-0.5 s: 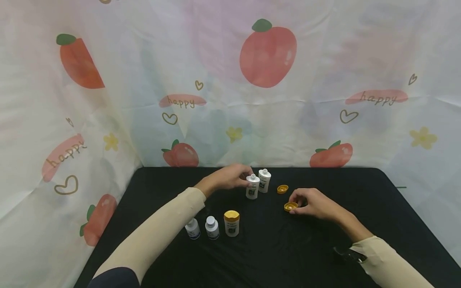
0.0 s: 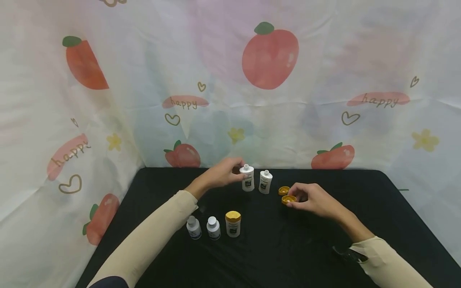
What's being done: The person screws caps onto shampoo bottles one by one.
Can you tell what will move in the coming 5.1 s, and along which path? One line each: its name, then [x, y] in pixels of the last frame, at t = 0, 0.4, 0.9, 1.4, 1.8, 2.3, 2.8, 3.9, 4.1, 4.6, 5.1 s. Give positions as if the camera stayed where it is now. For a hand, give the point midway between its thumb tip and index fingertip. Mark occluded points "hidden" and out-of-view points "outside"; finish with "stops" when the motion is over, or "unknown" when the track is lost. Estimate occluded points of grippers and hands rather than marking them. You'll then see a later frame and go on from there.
white shampoo bottle: [248, 178] [239, 174] [236, 173] [234, 176] [237, 180] [240, 185] [246, 189] [250, 190] [250, 190] [251, 187] [249, 185]
gold oval cap: [289, 200] [286, 193] [282, 189] [277, 184] [275, 179] [270, 173] [264, 168] [253, 171] [254, 172] [254, 169] [251, 167]
left hand: [254, 174] [247, 168] [243, 166] [243, 168] [245, 172] [249, 176] [256, 179] [260, 181] [261, 180] [262, 177] [260, 176]
right hand: [296, 201] [293, 195] [288, 190] [283, 185] [280, 180] [276, 174] [272, 169] [262, 171] [262, 172] [262, 169] [262, 167]

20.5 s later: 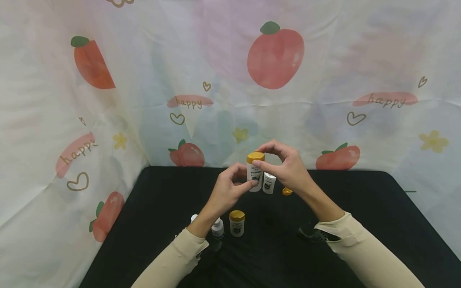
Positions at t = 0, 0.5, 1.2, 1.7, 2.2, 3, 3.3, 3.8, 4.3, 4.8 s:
white shampoo bottle: [254, 174] [256, 177] [255, 180] [255, 183] [257, 192] [256, 201] [256, 205] [257, 212] [256, 216] [255, 220]
gold oval cap: [256, 158] [258, 159] [257, 162] [257, 168] [258, 177] [257, 188] [258, 192] [258, 198] [257, 204] [257, 209]
left hand: [263, 178] [264, 179] [263, 179] [263, 183] [265, 190] [264, 193] [264, 198] [265, 204] [264, 209] [264, 214]
right hand: [264, 159] [264, 161] [264, 165] [265, 170] [266, 179] [266, 188] [267, 192] [267, 197] [267, 203] [266, 208]

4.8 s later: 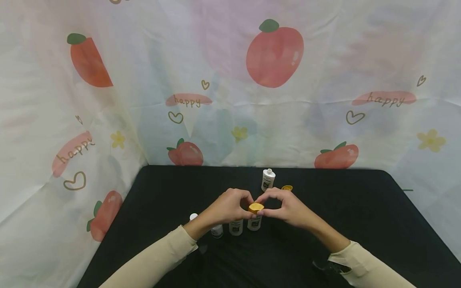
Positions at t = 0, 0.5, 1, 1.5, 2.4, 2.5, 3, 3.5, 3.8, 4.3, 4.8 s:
left hand: [263, 213] [263, 216] [263, 217] [265, 210] [262, 178] [263, 176] [270, 172] [273, 174] [275, 176] stops
right hand: [265, 207] [266, 210] [267, 212] [271, 207] [291, 186] [292, 184] [294, 184] [294, 186] stops

